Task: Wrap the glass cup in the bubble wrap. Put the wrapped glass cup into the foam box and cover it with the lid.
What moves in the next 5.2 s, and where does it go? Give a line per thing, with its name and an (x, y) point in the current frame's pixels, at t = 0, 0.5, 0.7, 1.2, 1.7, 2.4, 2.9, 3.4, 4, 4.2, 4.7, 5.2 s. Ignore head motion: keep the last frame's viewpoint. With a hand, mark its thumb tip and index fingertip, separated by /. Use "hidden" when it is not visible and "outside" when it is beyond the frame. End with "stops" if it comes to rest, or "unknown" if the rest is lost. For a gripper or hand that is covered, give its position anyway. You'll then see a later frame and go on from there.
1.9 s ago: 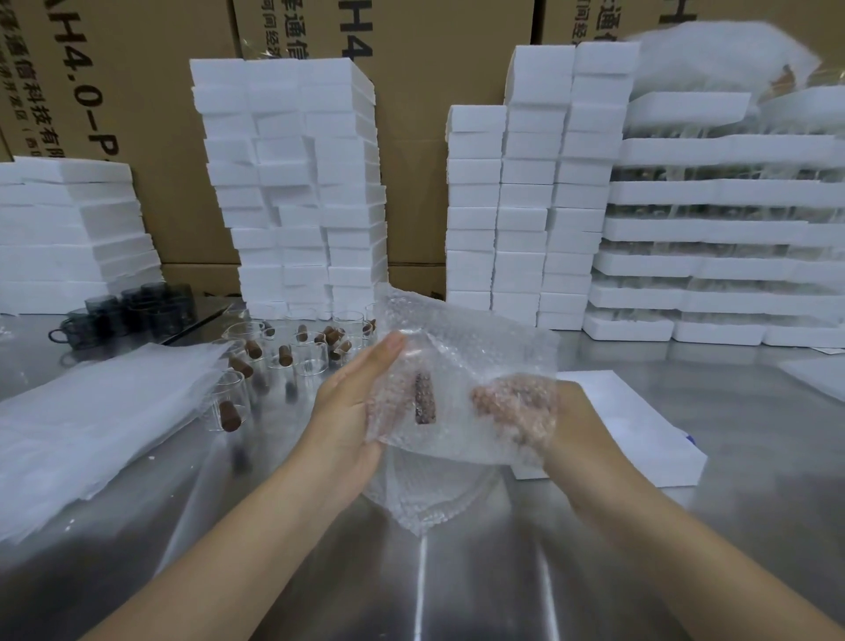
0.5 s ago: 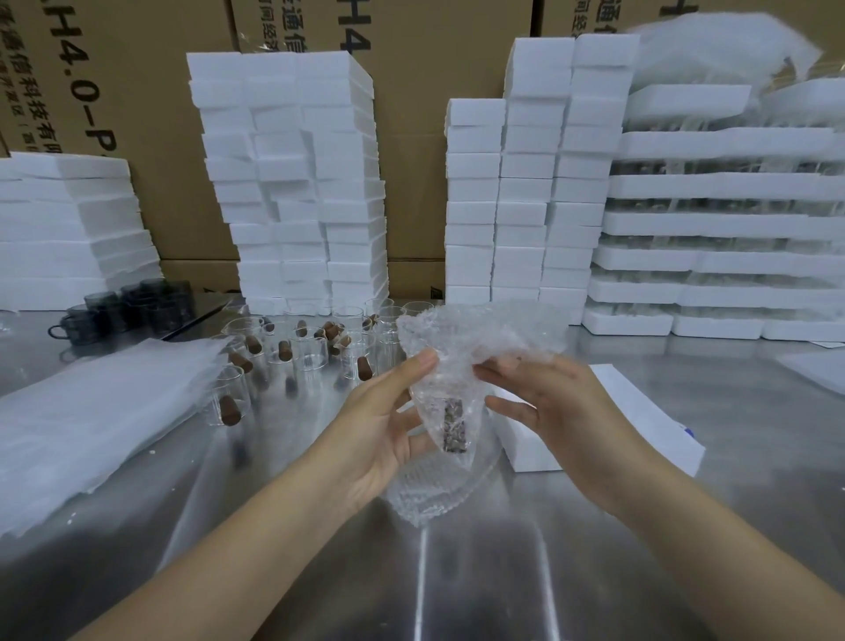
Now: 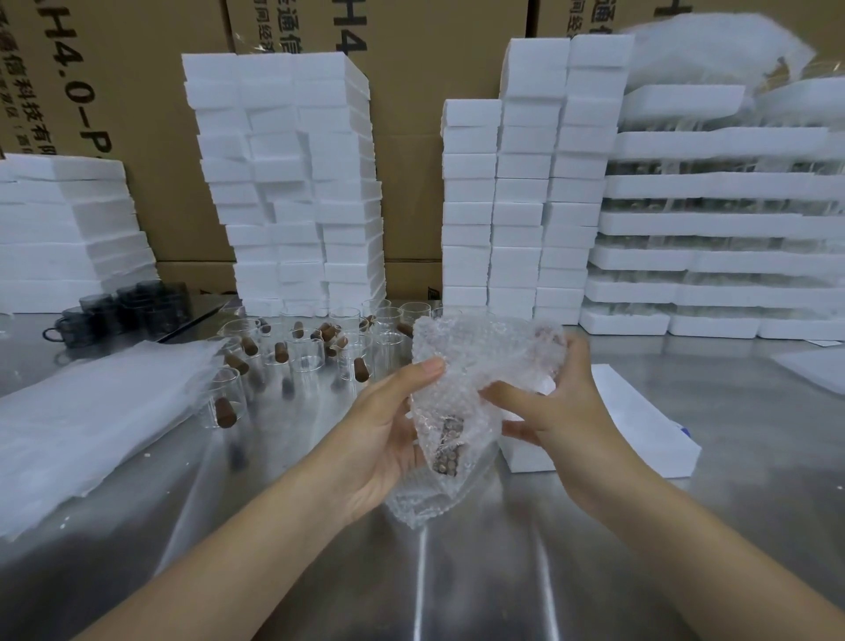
glass cup with wooden handle: (449, 407) (451, 410) (446, 410) (438, 411) (443, 409) (434, 398) (451, 418) (393, 346) (384, 334) (413, 357) (435, 404) (438, 413)
bubble wrap pouch: (473, 383) (463, 407) (454, 413) (441, 414) (446, 414) (432, 401) (451, 425) (401, 341) (395, 327) (423, 352) (442, 402) (447, 412)
white foam box base: (528, 449) (528, 449) (528, 449) (528, 449) (528, 449) (528, 449) (528, 449) (517, 403) (458, 427) (455, 436) (456, 451) (459, 447)
left hand: (456, 370)/(467, 359) (441, 375)/(459, 359) (437, 370)/(456, 362) (432, 370)/(445, 363) (441, 371)/(456, 365) (419, 351)/(464, 377) (449, 366)/(465, 374) (377, 326)/(406, 343) (399, 336)/(390, 323) (429, 371)/(413, 335) (453, 431)/(430, 376) (402, 409)/(412, 368)
right hand: (477, 386)/(526, 323) (487, 393)/(490, 391) (504, 417)/(476, 404) (468, 401)/(467, 376) (470, 401)/(478, 390) (464, 408)/(457, 394) (477, 405)/(468, 413) (483, 441)/(505, 425) (507, 443)/(506, 437) (506, 450)/(500, 443) (511, 453)/(505, 447) (507, 432)/(511, 433)

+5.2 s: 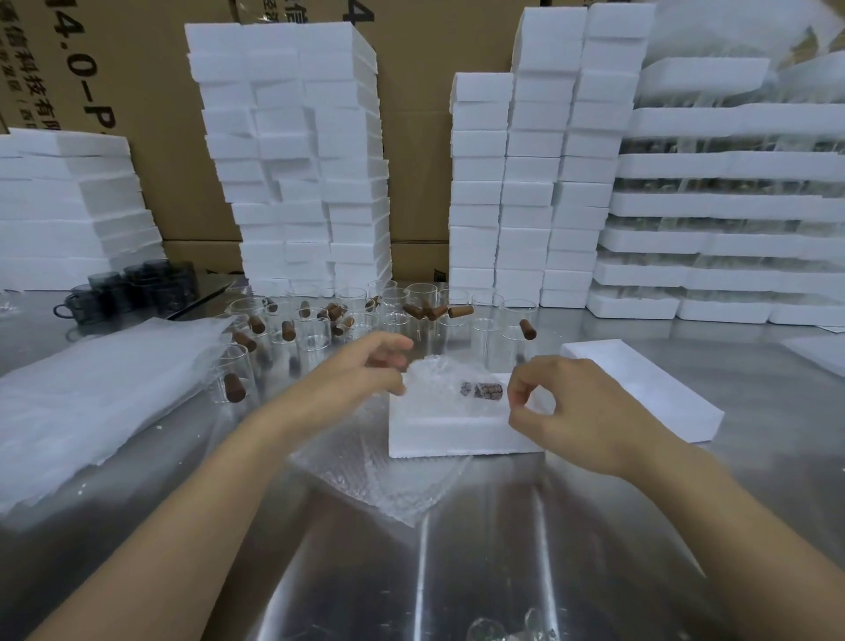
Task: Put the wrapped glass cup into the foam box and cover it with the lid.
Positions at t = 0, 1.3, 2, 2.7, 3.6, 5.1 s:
white foam box lid: (644, 390) (644, 390) (506, 295) (467, 337) (471, 376) hidden
left hand: (409, 386)/(419, 346) (447, 393)/(434, 357) (456, 378)/(426, 301) (435, 368)/(420, 311) (441, 409)/(434, 348) unknown
right hand: (514, 410)/(518, 411) (534, 366)/(534, 357) (541, 347)/(520, 323) (544, 314)/(550, 316) (532, 354)/(539, 384) unknown

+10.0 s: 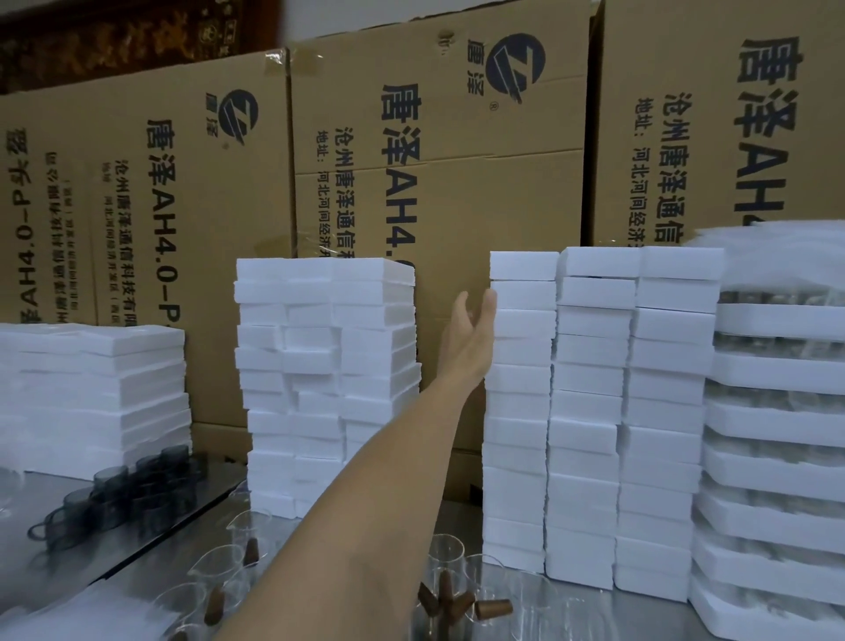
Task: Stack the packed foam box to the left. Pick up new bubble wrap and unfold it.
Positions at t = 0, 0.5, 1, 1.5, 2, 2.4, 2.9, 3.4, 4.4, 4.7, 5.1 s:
pair of white foam box halves: (375, 283) (375, 283) hidden hidden hidden hidden hidden outside outside outside outside

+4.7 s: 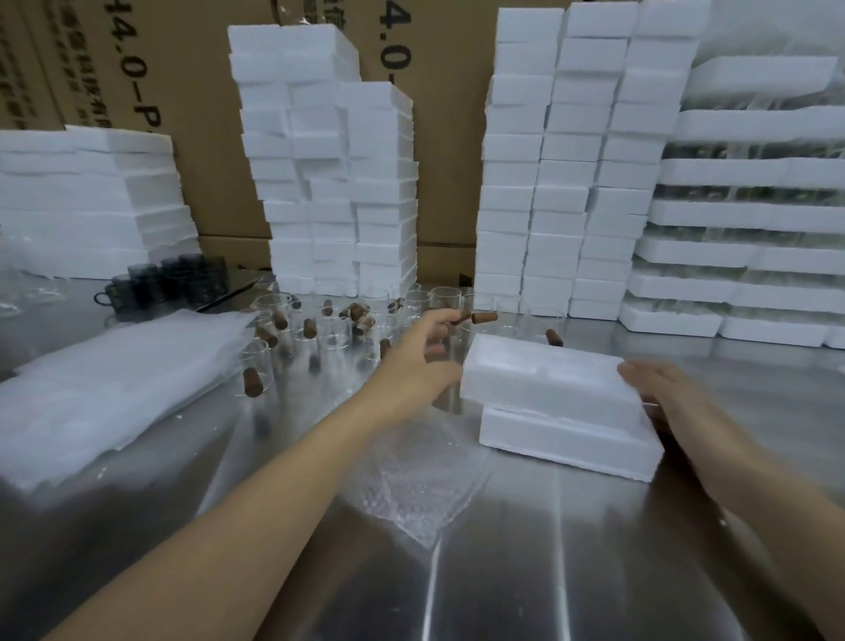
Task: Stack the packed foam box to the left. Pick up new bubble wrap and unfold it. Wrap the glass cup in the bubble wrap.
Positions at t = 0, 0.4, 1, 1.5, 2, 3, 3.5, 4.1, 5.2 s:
pair of white foam box halves: (560, 406) (564, 403) (594, 407) (620, 409) stops
glass cup with wooden handle: (383, 340) (379, 341) (396, 367) (445, 260) (539, 259) (573, 292) (553, 273) (557, 274) (538, 316)
left hand: (458, 370)/(468, 310) (391, 342)/(391, 331) (379, 345)/(376, 343) (442, 318)/(443, 300) (526, 336)/(522, 306) (550, 369)/(533, 351) (556, 358)/(546, 347) (566, 361)/(548, 347) (530, 354)/(510, 274)
right hand: (623, 363)/(612, 366) (622, 371)/(616, 371) (662, 370)/(663, 373) (665, 329)/(663, 323) (546, 362)/(536, 314) (540, 348)/(523, 337) (559, 331)/(539, 315) (560, 333)/(535, 332) (614, 324)/(592, 311)

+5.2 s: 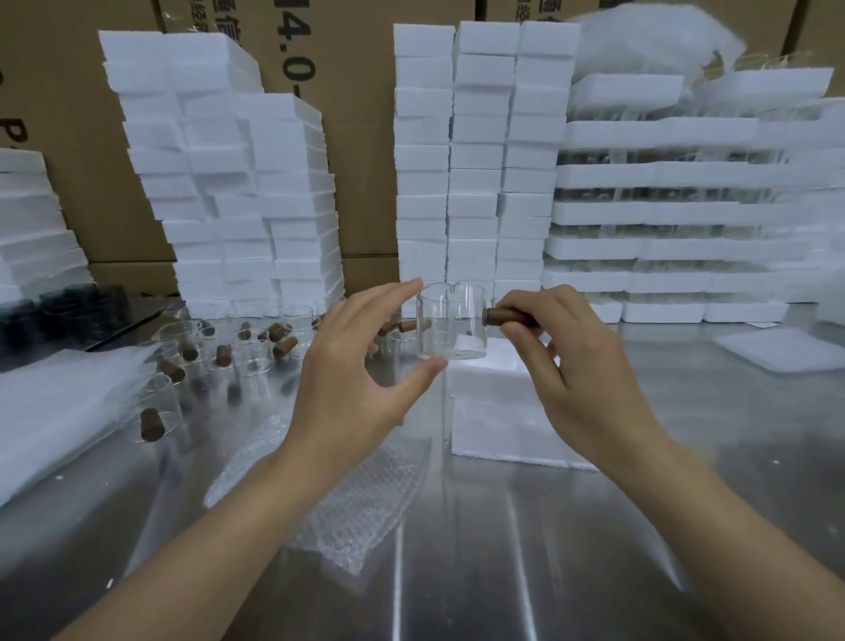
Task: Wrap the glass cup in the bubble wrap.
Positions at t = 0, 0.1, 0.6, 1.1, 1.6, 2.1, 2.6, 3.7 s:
glass cup with wooden handle: (452, 321) (450, 323) (451, 334) (457, 332) (460, 340) (467, 356) (448, 341) (443, 352)
left hand: (442, 360)/(416, 282) (440, 361)/(414, 287) (459, 367)/(426, 300) (455, 369)/(422, 307) (449, 376)/(439, 323) (461, 390)/(448, 300) (450, 389)/(430, 322) (434, 384)/(423, 310)
right hand: (517, 322)/(498, 312) (515, 325)/(496, 314) (510, 328)/(506, 306) (481, 370)/(484, 307) (474, 374)/(491, 315) (466, 392)/(474, 323) (467, 386)/(476, 321) (497, 356)/(481, 358)

